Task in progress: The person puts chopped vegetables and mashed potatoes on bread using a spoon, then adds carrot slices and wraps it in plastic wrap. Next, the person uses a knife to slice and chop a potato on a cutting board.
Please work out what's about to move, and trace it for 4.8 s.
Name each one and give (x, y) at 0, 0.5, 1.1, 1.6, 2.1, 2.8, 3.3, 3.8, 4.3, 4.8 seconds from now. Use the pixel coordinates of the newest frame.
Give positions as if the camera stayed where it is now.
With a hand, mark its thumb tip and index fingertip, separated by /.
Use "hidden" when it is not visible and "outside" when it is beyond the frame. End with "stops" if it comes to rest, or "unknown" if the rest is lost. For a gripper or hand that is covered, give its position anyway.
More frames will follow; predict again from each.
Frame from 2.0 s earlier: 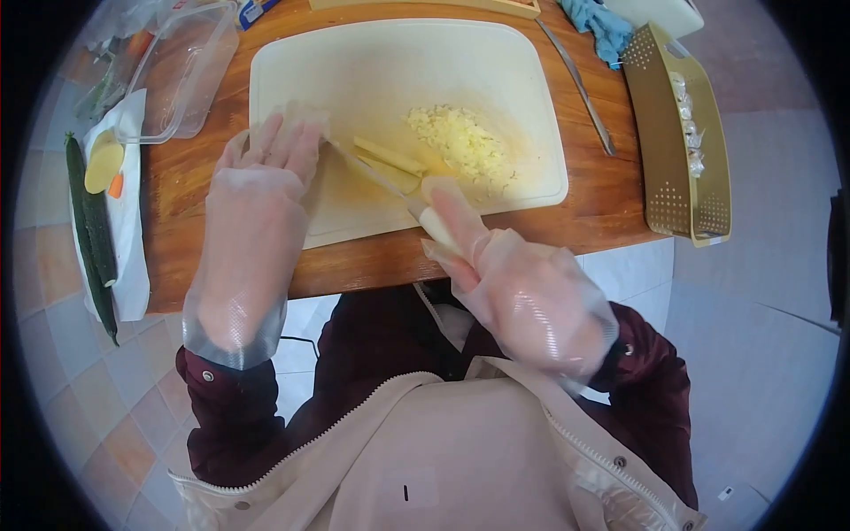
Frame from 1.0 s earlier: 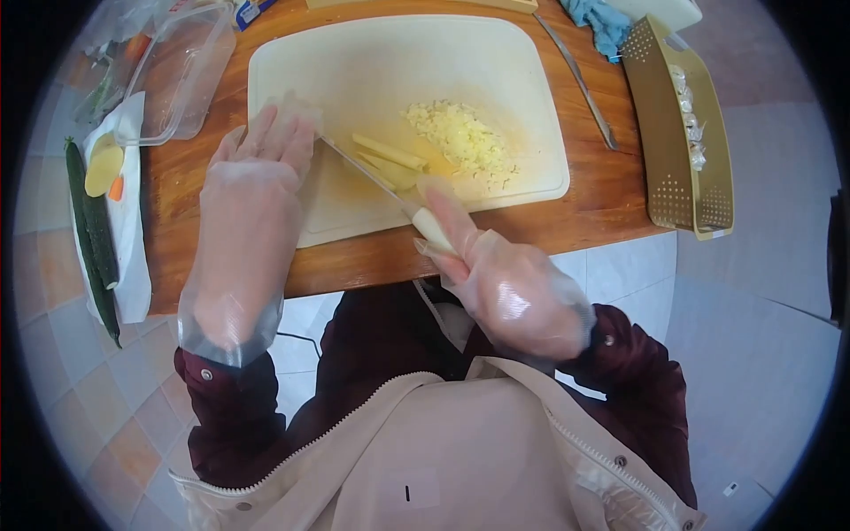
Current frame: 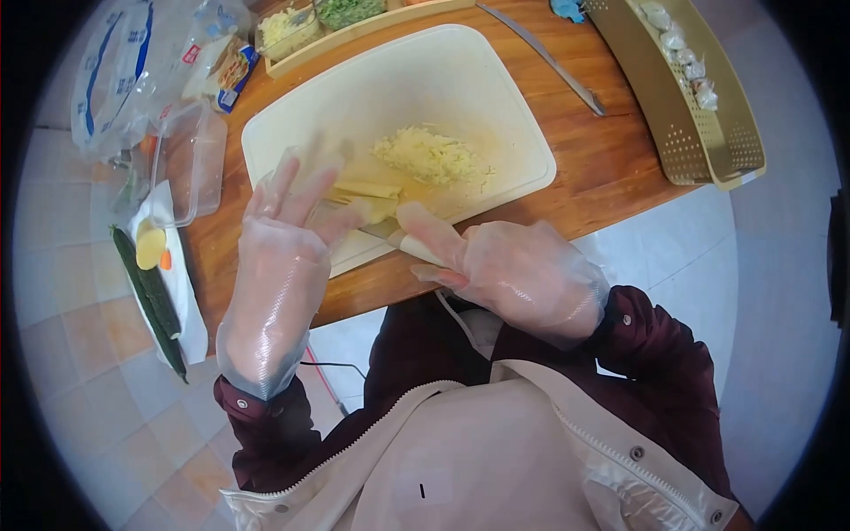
kitchen knife with white handle: (380, 230) (414, 238) (546, 215) (428, 183) (391, 191) (375, 193) (385, 193) (381, 197) (376, 207) (370, 217)
left hand: (333, 231)/(348, 220) (327, 199)/(340, 174) (364, 234)/(387, 188) (363, 212)/(340, 184) (307, 205)/(321, 151) (294, 210)/(312, 157) (298, 213)/(314, 158) (294, 211)/(311, 158) (288, 213)/(308, 158) (284, 223)/(301, 170)
right hand: (448, 285)/(428, 219) (490, 285)/(468, 222) (625, 263)/(582, 213) (505, 240)/(483, 191) (462, 237)/(439, 187) (454, 256)/(412, 183) (461, 247)/(411, 181) (449, 249)/(405, 183) (446, 270)/(409, 197) (436, 289)/(402, 220)

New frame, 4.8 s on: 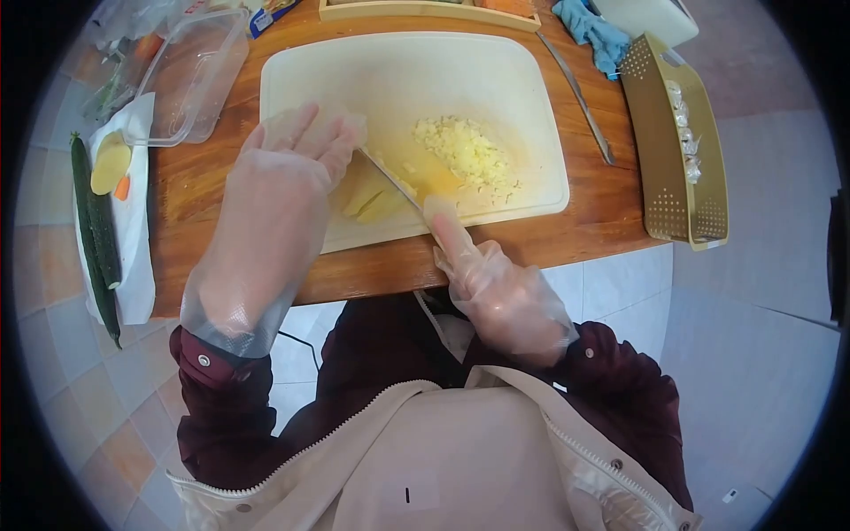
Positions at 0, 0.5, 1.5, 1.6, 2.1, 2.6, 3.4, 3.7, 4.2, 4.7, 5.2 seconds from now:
kitchen knife with white handle: (409, 196) (402, 200) (410, 169) (415, 169) (436, 179) (408, 174) (400, 178) (394, 177) (384, 178) (385, 179) (380, 189)
bunch of potato strips: (377, 194) (377, 194) (373, 177) (374, 175) (377, 167) stops
left hand: (305, 175)/(347, 122) (293, 175)/(337, 120) (367, 224)/(346, 178) (369, 220)/(350, 183) (338, 195)/(344, 155) (310, 174)/(341, 114) (295, 170)/(329, 117) (287, 170)/(325, 119) (278, 182)/(307, 130) (276, 183)/(307, 134) (262, 195)/(302, 139)
right hand: (458, 285)/(447, 209) (459, 291)/(445, 206) (463, 230)/(452, 169) (469, 230)/(460, 169) (491, 245)/(475, 175) (470, 248)/(453, 182) (459, 255)/(450, 179) (462, 260)/(438, 178) (446, 243)/(435, 218) (453, 243)/(438, 207) (450, 247)/(429, 200)

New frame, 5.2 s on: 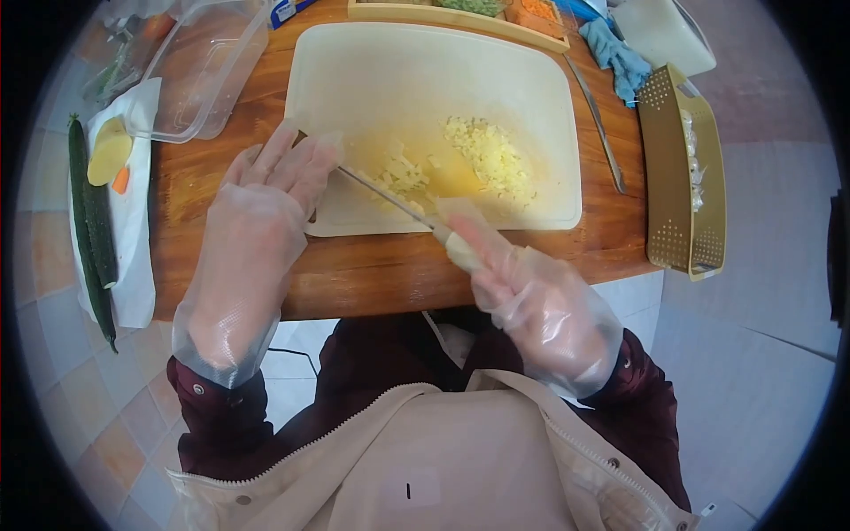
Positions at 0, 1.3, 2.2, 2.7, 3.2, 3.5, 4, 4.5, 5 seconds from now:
kitchen knife with white handle: (410, 211) (468, 207) (482, 210) (469, 177) (471, 204) (482, 200) (456, 207) (449, 213) (476, 197)
left hand: (280, 205)/(327, 149) (329, 229)/(362, 162) (320, 238)/(358, 164) (331, 187)/(342, 108) (364, 212)/(376, 126) (363, 232)/(366, 129) (405, 248)/(377, 129) (381, 261)/(365, 129) (453, 302)/(456, 152)
right hand: (480, 278)/(458, 225) (557, 255)/(505, 205) (542, 260)/(516, 209) (533, 234)/(519, 189) (528, 266)/(516, 220) (534, 263)/(521, 201) (519, 276)/(498, 220) (503, 273)/(491, 212) (535, 258)/(543, 246)

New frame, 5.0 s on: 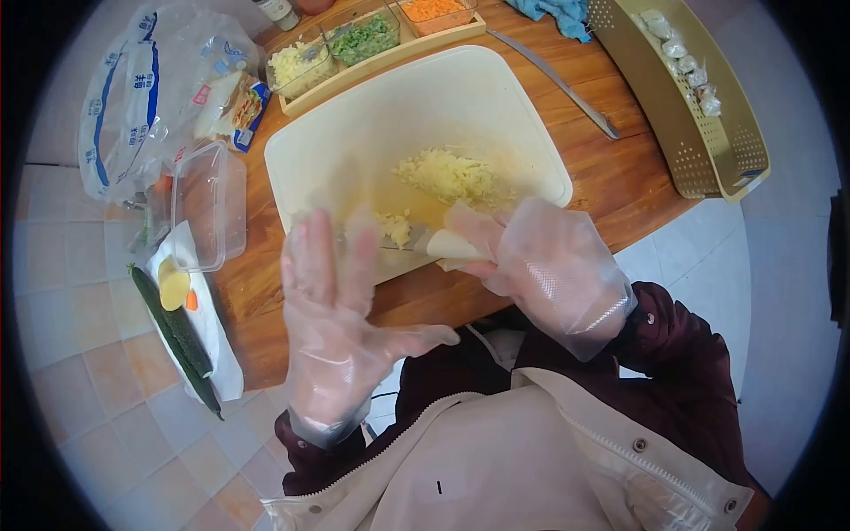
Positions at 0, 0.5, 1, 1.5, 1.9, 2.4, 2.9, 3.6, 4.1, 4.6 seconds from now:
kitchen knife with white handle: (409, 238) (427, 239) (497, 250) (479, 210) (471, 210) (429, 213) (452, 212) (575, 204) (576, 213) (521, 206)
left hand: (437, 326)/(364, 217) (426, 288)/(400, 221) (401, 292)/(376, 224) (408, 278)/(366, 195) (400, 238)/(372, 188) (473, 260)/(403, 169) (430, 247)/(348, 184) (321, 205)/(378, 129) (346, 179)/(392, 129) (394, 177)/(440, 121)
right hand: (493, 267)/(493, 253) (512, 271)/(506, 239) (570, 290)/(569, 241) (561, 258)/(551, 228) (557, 249)/(538, 233) (497, 240)/(469, 238) (542, 245)/(506, 237) (645, 232)/(614, 234) (644, 240)/(615, 242) (594, 233)/(563, 233)

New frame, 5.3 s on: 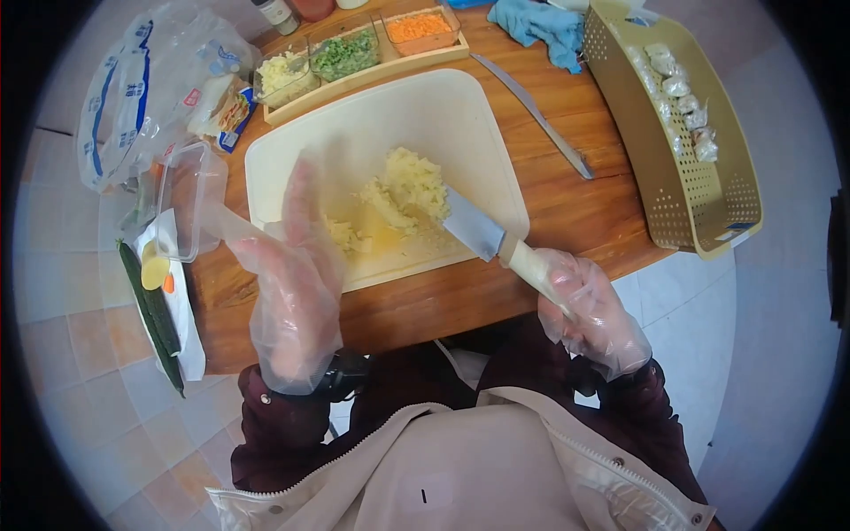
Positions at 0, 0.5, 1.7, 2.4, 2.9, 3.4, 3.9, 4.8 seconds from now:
kitchen knife with white handle: (475, 228) (340, 90) (310, 52) (364, 25) (451, 255) (479, 236) (445, 235) (489, 254)
pile of minced potato: (413, 182) (282, 66) (287, 55) (283, 69) stops
left hand: (253, 226)/(305, 179) (140, 216)/(173, 157) (312, 63)/(301, 27) (273, 56)/(274, 32) (188, 149)/(281, 113) (227, 136)/(316, 116) (238, 135)/(319, 144) (305, 176)/(349, 172)
right hand: (553, 271)/(521, 264) (455, 188)/(434, 122) (360, 32)/(346, 56) (465, 45)/(439, 61) (530, 296)/(506, 265) (557, 275)/(529, 247) (519, 283)/(495, 250) (528, 330)/(514, 281)

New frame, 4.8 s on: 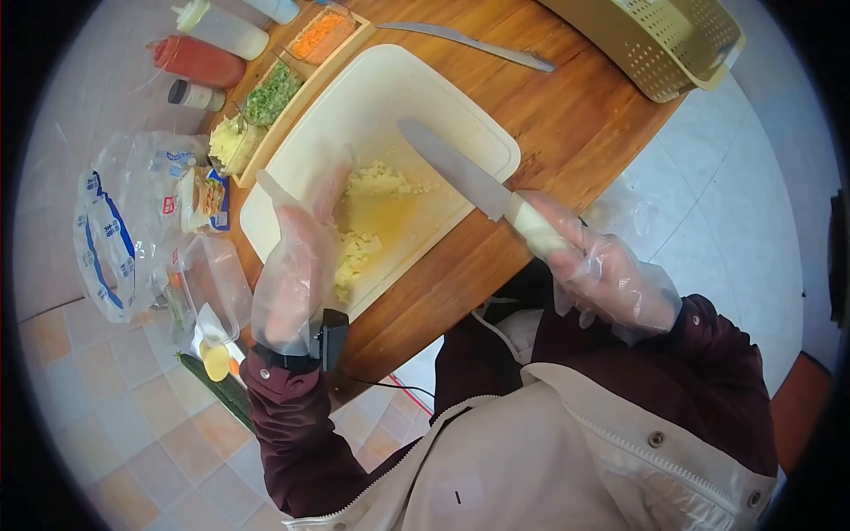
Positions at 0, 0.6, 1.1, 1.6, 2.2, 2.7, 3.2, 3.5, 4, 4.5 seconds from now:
kitchen knife with white handle: (483, 191) (414, 240) (382, 195) (220, 137) (213, 130) (228, 125) (410, 93) (405, 153) (416, 198) (506, 210)
left hand: (269, 213)/(323, 188) (294, 214)/(339, 187) (176, 239)/(232, 193) (233, 178)/(193, 147) (229, 128)/(209, 102) (235, 135)/(209, 117) (199, 155)/(185, 125) (168, 210)/(176, 163) (186, 274)/(221, 216) (197, 236)/(268, 192)
right hand: (558, 249)/(527, 207) (476, 293)/(466, 240) (464, 229)/(440, 189) (252, 133)/(269, 142) (237, 114)/(251, 125) (272, 116)/(281, 118) (509, 113)/(469, 91) (508, 147)/(456, 119) (510, 202)/(474, 172) (611, 183)/(566, 166)

